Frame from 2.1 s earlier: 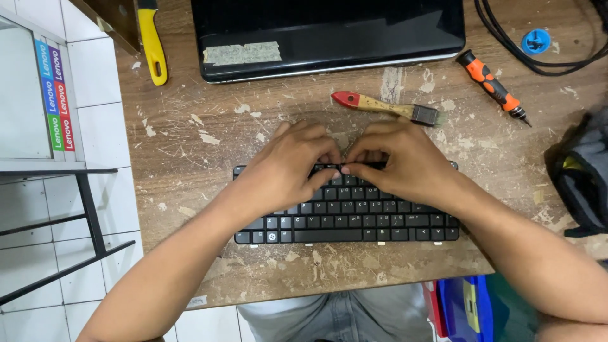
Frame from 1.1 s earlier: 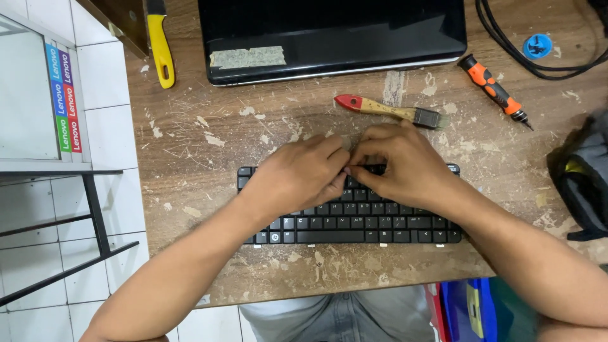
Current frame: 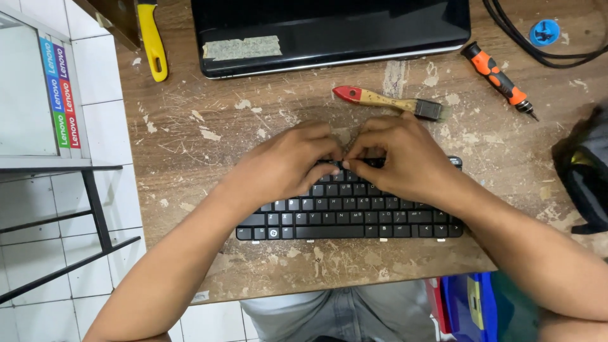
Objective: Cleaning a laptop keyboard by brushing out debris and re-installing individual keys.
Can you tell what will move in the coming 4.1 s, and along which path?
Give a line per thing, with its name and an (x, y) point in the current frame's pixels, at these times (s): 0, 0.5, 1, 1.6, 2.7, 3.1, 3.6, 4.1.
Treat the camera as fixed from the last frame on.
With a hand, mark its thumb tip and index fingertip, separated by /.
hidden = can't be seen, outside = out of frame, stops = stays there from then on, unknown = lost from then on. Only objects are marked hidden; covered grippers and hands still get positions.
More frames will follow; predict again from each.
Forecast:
black laptop keyboard: (349, 199) (348, 200) (352, 196) (358, 193) stops
wooden brush with red-tipped handle: (388, 102) (388, 102) (388, 102) (388, 102) (388, 102) (388, 102) (379, 100) (416, 92)
small black keycap: (341, 165) (341, 164) hidden hidden hidden hidden (333, 133) (322, 121)
left hand: (337, 174)/(330, 165) (338, 174)/(330, 163) (324, 162)/(327, 161) (331, 156)/(334, 159) (339, 142)/(348, 133) (326, 140)/(344, 128) (326, 135)/(343, 118) (315, 115)/(326, 121)
right hand: (349, 165)/(348, 161) (349, 166)/(349, 163) (352, 163)/(351, 160) (360, 157)/(357, 153) (360, 154)/(352, 153) (359, 168)/(346, 166) (382, 128)/(376, 116) (412, 107)/(408, 96)

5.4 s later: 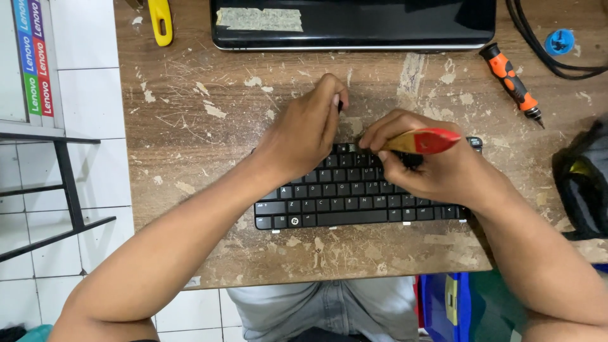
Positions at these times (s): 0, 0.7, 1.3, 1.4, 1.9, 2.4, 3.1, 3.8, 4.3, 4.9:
wooden brush with red-tipped handle: (399, 143) (390, 142) (397, 134) (399, 140) (417, 140) (417, 138) (408, 139) (409, 133) (412, 139) (407, 143)
small black keycap: (340, 105) (337, 119) hidden hidden hidden hidden (361, 114) (360, 119) (362, 119) (362, 113)
left hand: (336, 106)/(343, 112) (329, 121)/(329, 135) (351, 113)/(350, 125) (354, 116)/(354, 125) (353, 116)/(362, 107) (352, 121)/(364, 91) (349, 129)/(363, 90) (351, 126)/(367, 98) (353, 122)/(367, 103) (353, 121)/(363, 87)
right hand: (380, 155)/(375, 147) (378, 153)/(371, 142) (381, 145)/(378, 131) (381, 149)/(378, 141) (393, 136)/(396, 131) (393, 134)/(394, 132) (389, 140)/(391, 132) (388, 139)/(386, 131) (393, 140)/(394, 135) (389, 146)/(389, 136)

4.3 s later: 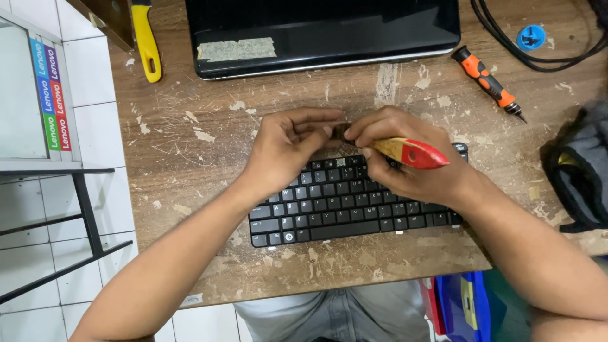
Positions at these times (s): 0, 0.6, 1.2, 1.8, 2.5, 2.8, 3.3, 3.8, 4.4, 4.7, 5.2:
left hand: (330, 135)/(341, 116) (329, 134)/(335, 102) (331, 135)/(334, 92) stops

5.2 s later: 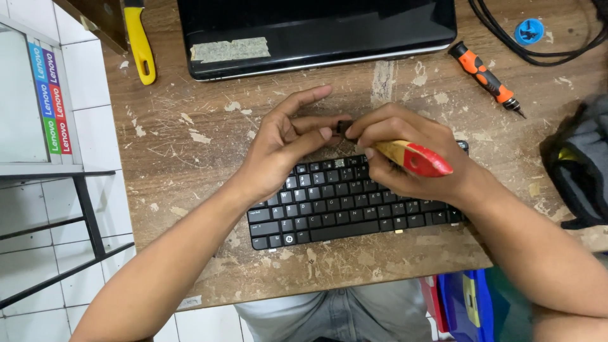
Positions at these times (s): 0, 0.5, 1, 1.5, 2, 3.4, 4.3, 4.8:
wooden brush with red-tipped handle: (389, 149) (385, 152) (392, 141) (383, 150) (409, 122) (376, 101) (364, 107) (364, 107)
small black keycap: (343, 125) (342, 125) (342, 125) (342, 128) (338, 125) (337, 135) (343, 149) (343, 154)
left hand: (331, 136)/(332, 90) (331, 135)/(333, 91) (330, 136)/(333, 91) (331, 136)/(334, 92) (327, 132)/(331, 91) (337, 140)/(336, 108) (339, 153)/(347, 134) (339, 183)/(328, 143)
right hand: (365, 150)/(362, 146) (362, 155)/(359, 149) (367, 147)/(364, 141) (362, 156)/(357, 152) (390, 131)/(379, 121) (378, 116)/(370, 81) (346, 157)/(344, 131) (347, 162)/(337, 150)

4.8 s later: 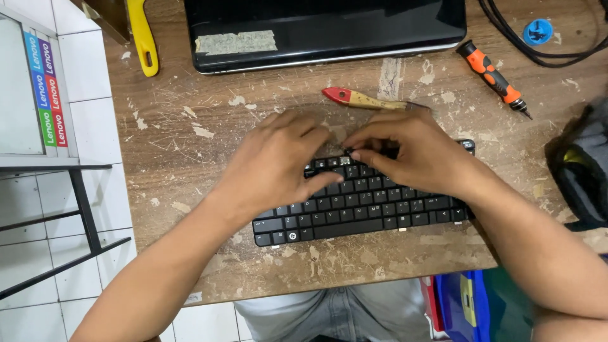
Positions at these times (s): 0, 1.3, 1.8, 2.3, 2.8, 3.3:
black laptop keyboard: (363, 193) (360, 192) (367, 194) (375, 201) stops
small black keycap: (349, 151) (344, 160) (351, 164) (357, 169) stops
left hand: (344, 180)/(334, 140) (343, 193)/(337, 159) (348, 198)/(346, 166) (352, 202)/(351, 170) stops
right hand: (353, 159)/(343, 146) (351, 166)/(347, 160) (359, 168)/(346, 156) (368, 172)/(359, 175) stops

